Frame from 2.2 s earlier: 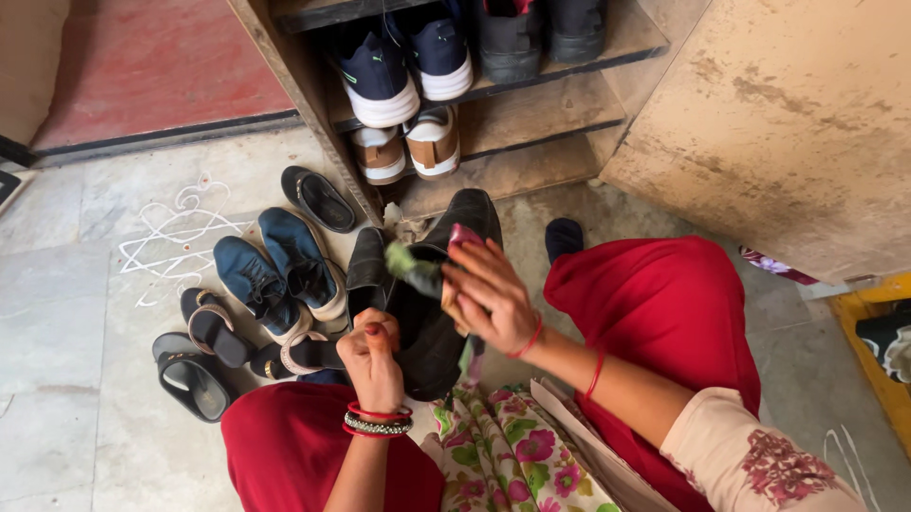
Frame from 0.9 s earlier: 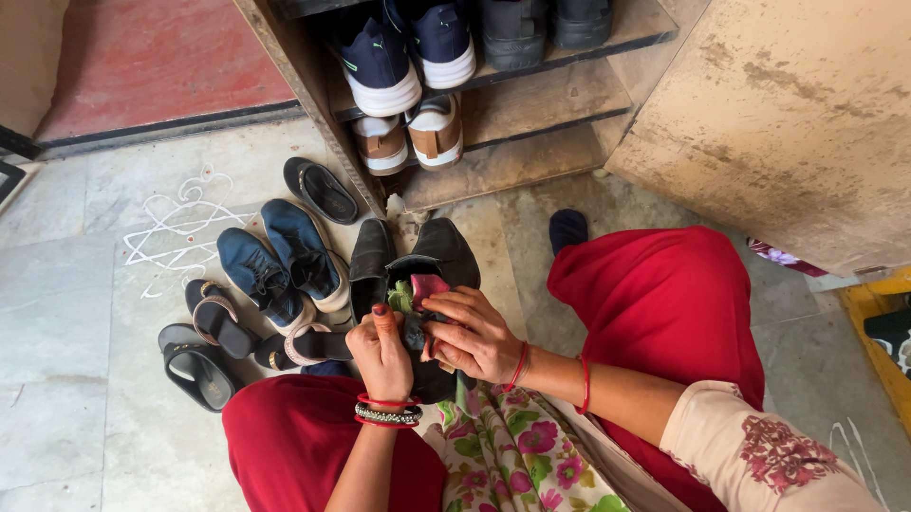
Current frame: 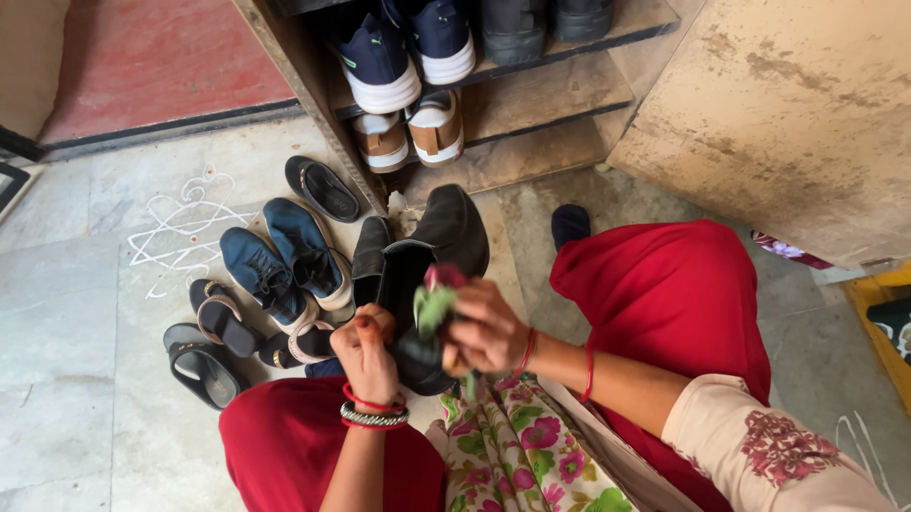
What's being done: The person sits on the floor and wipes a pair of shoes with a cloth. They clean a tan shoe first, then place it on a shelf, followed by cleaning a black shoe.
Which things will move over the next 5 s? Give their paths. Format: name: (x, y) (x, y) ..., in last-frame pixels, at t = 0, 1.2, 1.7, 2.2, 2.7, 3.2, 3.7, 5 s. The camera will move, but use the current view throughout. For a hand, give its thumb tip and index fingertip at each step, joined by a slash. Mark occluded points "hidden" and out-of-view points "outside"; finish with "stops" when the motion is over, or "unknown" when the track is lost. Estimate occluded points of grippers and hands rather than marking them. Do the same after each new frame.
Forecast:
black leather slip-on shoe: (431, 277) (462, 327) (445, 305) (466, 311) (447, 349) (430, 334) (448, 299) (452, 304)
multicoloured wiping cloth: (437, 310) (490, 256) (445, 273) (462, 274) (443, 273) (441, 281) (478, 257) (556, 180)
left hand: (360, 311)/(386, 337) (476, 384)/(433, 390) (462, 351)/(424, 371) (481, 365)/(443, 359) (445, 319)/(430, 342) (400, 287)/(399, 319) (429, 279)/(436, 294) (416, 274)/(425, 296)
right hand: (449, 341)/(448, 326) (493, 233)/(501, 236) (459, 278)/(457, 262) (478, 276)/(463, 263) (437, 256)/(454, 258) (437, 266)/(440, 256) (466, 239)/(476, 226) (574, 146)/(603, 92)

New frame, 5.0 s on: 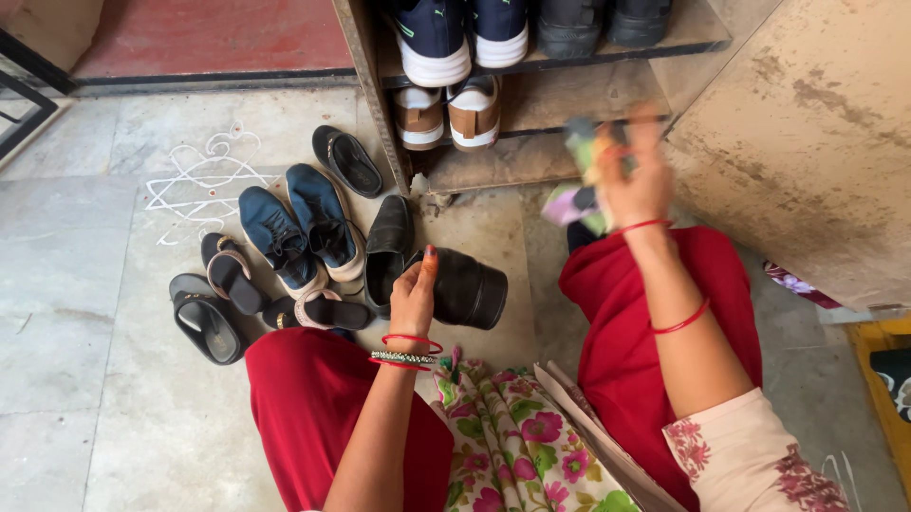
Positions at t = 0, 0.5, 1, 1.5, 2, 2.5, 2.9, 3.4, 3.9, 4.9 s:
black leather slip-on shoe: (461, 289) (457, 304) (458, 321) (455, 305) (455, 301) (472, 308) (483, 325) (515, 315) (482, 319) (444, 302)
multicoloured wiping cloth: (584, 178) (573, 185) (585, 169) (555, 191) (466, 235) (476, 222) (478, 251) (475, 344) (492, 248) (450, 251)
left hand: (430, 254)/(434, 278) (451, 269)/(432, 292) (464, 268)/(442, 294) (447, 244)/(434, 288) (453, 252)/(437, 291) (479, 353)/(432, 371) (488, 383)/(459, 397) (508, 400)/(495, 397) (482, 361)/(459, 380) (396, 276)/(408, 319)
right hand: (606, 146)/(644, 96) (591, 163)/(652, 102) (598, 146)/(668, 88) (567, 162)/(572, 143) (483, 228)/(482, 212) (482, 223)/(478, 215) (480, 249)/(475, 245) (450, 356)/(440, 352) (492, 246)/(487, 238) (470, 261)/(456, 245)

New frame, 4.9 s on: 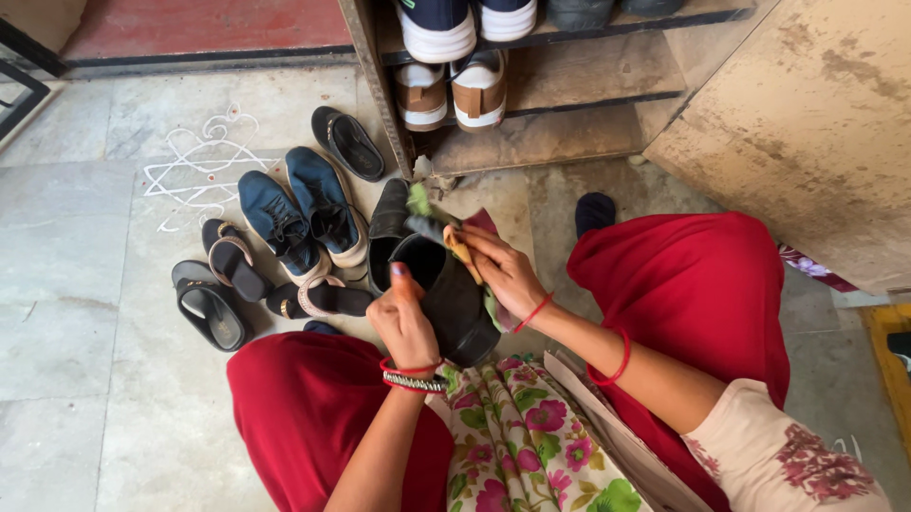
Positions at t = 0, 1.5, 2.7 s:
black leather slip-on shoe: (448, 296) (474, 293) (472, 285)
multicoloured wiping cloth: (455, 242) (810, 90) (491, 229)
left hand: (399, 269)/(412, 313) (476, 266)/(452, 271) (451, 244)/(440, 288)
right hand: (476, 252)/(462, 235) (848, 89)/(907, 86) (492, 215)/(491, 208)

